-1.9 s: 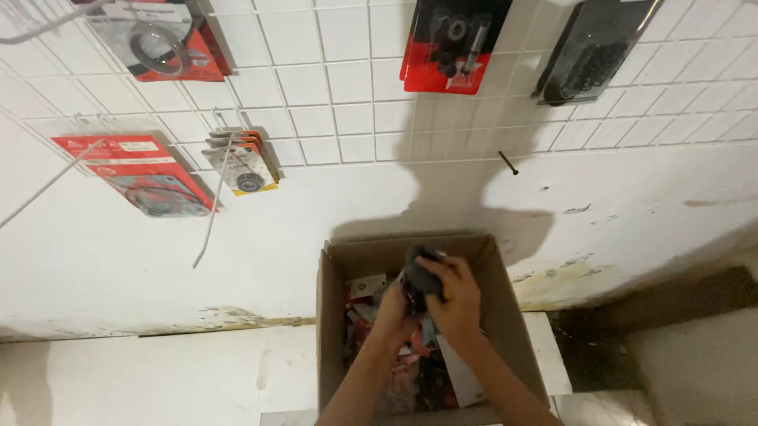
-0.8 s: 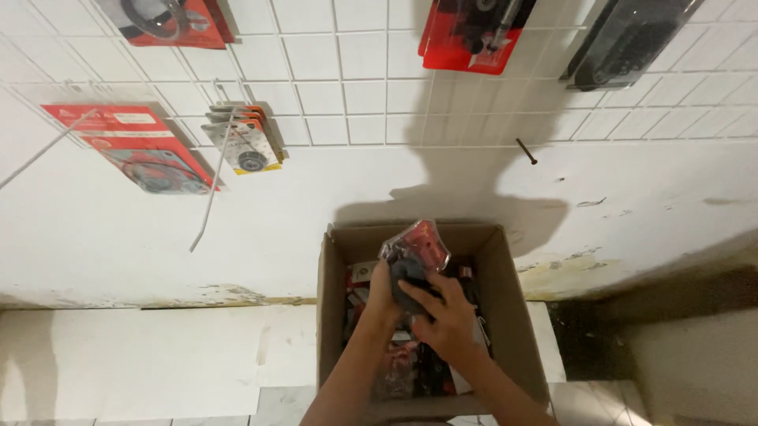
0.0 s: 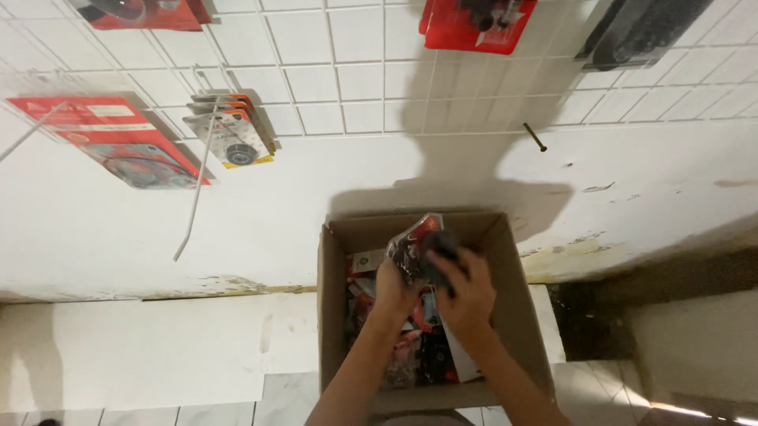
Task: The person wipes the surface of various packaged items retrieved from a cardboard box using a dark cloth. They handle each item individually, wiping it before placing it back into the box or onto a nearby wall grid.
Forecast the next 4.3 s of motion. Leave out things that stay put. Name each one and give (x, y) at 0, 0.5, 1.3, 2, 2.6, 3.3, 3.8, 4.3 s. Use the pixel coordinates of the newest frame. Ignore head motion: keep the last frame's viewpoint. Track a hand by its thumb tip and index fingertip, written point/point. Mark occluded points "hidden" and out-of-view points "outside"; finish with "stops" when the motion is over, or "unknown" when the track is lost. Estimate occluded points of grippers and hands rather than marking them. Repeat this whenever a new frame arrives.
dark gray cloth: (439, 256) (415, 270) (421, 251) (420, 251) (409, 273) (428, 264) (411, 278) (442, 234)
clear blister pack with red card: (413, 248) (410, 247) (423, 286) (401, 269) (405, 245) (394, 250) (407, 246) (411, 262)
left hand: (424, 266)/(417, 256) (394, 231)/(406, 235) (423, 241)/(432, 236) (424, 258)/(422, 247) (426, 267)/(418, 255) (404, 272)/(399, 247) (398, 246)/(404, 241) (404, 235)/(417, 240)
right hand: (444, 280)/(428, 253) (427, 296)/(408, 269) (423, 266)/(414, 247) (436, 263)/(409, 246) (427, 305)/(405, 279) (446, 281)/(418, 266) (431, 294)/(404, 277) (451, 251)/(433, 227)

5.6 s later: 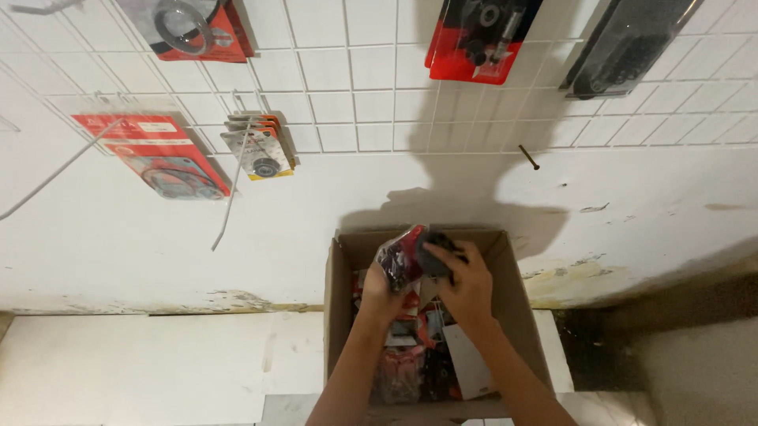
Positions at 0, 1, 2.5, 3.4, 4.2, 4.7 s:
dark gray cloth: (435, 253) (405, 272) (448, 262) (466, 323) (448, 251) (430, 257)
clear blister pack with red card: (400, 258) (411, 249) (416, 267) (438, 270) (421, 269) (430, 239)
left hand: (392, 258)/(404, 255) (408, 254)/(418, 244) (413, 253)/(425, 252) (420, 268)/(416, 241) (402, 260)/(428, 264) (407, 248)/(433, 250)
right hand: (446, 274)/(427, 249) (420, 302)/(401, 270) (456, 284)/(439, 254) (450, 285)/(450, 272) (448, 258)/(449, 238) (434, 282)/(427, 255)

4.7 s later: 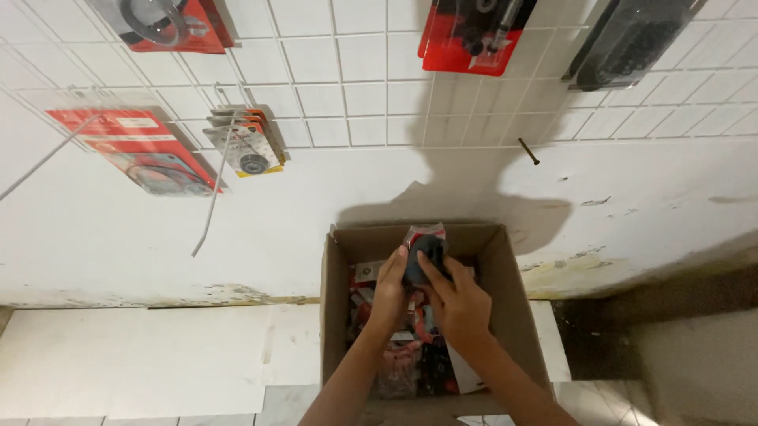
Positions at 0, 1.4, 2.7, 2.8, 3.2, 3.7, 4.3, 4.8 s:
dark gray cloth: (424, 259) (451, 262) (449, 255) (429, 272) (418, 291) (416, 293) (435, 279) (435, 266)
clear blister pack with red card: (424, 240) (429, 281) (408, 259) (400, 248) (404, 247) (407, 250) (403, 252) (415, 254)
left hand: (400, 250)/(427, 251) (422, 284)/(431, 263) (386, 253)/(398, 244) (375, 250)/(388, 240) (376, 253)/(390, 241) (385, 260)/(400, 242) (386, 255)/(397, 236) (406, 265)/(415, 245)
right hand: (429, 284)/(421, 257) (454, 260)/(458, 243) (449, 266)/(448, 243) (430, 288)/(429, 267) (419, 309)/(421, 284) (411, 312)/(414, 289) (430, 292)/(430, 265) (432, 275)/(436, 253)

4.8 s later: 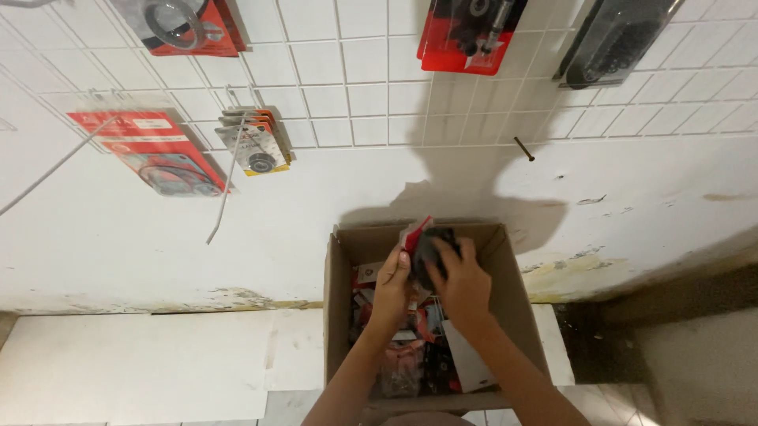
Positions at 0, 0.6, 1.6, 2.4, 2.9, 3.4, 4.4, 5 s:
dark gray cloth: (434, 253) (438, 238) (450, 235) (444, 248) (454, 246) (457, 250) (448, 282) (437, 268)
clear blister pack with red card: (413, 241) (414, 251) (421, 253) (422, 269) (428, 261) (423, 256) (403, 234) (412, 235)
left hand: (405, 251)/(414, 233) (410, 249)/(422, 232) (414, 262)/(425, 244) (419, 262)/(429, 247) (417, 269)/(427, 251) (399, 255)/(415, 250) (371, 238)/(377, 222) (393, 242)/(412, 230)
right hand: (431, 262)/(434, 240) (441, 250)/(435, 223) (447, 244)/(449, 223) (439, 253)/(441, 233) (452, 248)/(462, 229) (458, 232)/(457, 228) (460, 263)/(453, 252) (435, 283)/(441, 255)

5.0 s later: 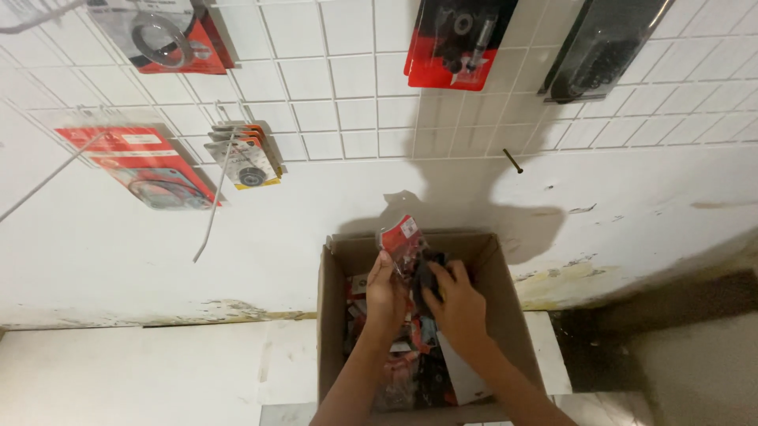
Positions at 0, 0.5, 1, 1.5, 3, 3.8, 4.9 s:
dark gray cloth: (429, 279) (419, 288) (440, 255) (437, 247) (403, 284) (429, 254) (442, 302)
clear blister pack with red card: (404, 246) (415, 249) (417, 260) (412, 262) (416, 254) (407, 265) (420, 263)
left hand: (385, 254)/(404, 242) (399, 267)/(414, 246) (407, 259)/(415, 241) (406, 256)/(418, 243) (386, 252)/(409, 256) (393, 250)/(401, 248) (401, 267)/(417, 259)
right hand: (428, 294)/(433, 266) (421, 287)/(424, 261) (444, 254)/(444, 237) (434, 253)/(439, 232) (414, 307)/(402, 282) (440, 264)/(429, 240) (431, 280)/(432, 268)

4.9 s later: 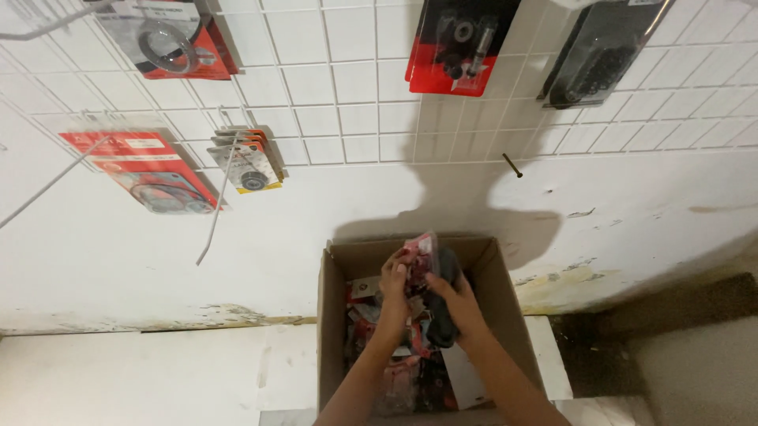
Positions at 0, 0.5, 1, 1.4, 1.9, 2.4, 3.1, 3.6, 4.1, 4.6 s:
dark gray cloth: (443, 302) (470, 253) (450, 244) (423, 257) (437, 247) (435, 273) (424, 271) (440, 246) (418, 278) (450, 241)
clear blister pack with red card: (420, 263) (418, 264) (424, 266) (416, 258) (422, 273) (408, 251) (420, 247) (413, 260) (414, 244) (420, 258)
left hand: (402, 266)/(418, 258) (412, 279)/(415, 257) (403, 274)/(424, 261) (403, 269)/(420, 255) (407, 269)/(426, 259) (380, 258)/(398, 249) (396, 263)/(404, 252) (398, 258)/(415, 247) (387, 253)/(396, 241) (408, 264)/(418, 251)
right hand: (432, 279)/(433, 268) (454, 261)/(472, 237) (440, 260)/(449, 236) (412, 277)/(427, 252) (428, 261)/(439, 241) (425, 291)/(437, 270) (423, 292)/(422, 265) (429, 256)/(443, 244) (411, 294)/(416, 275) (441, 243)/(453, 232)

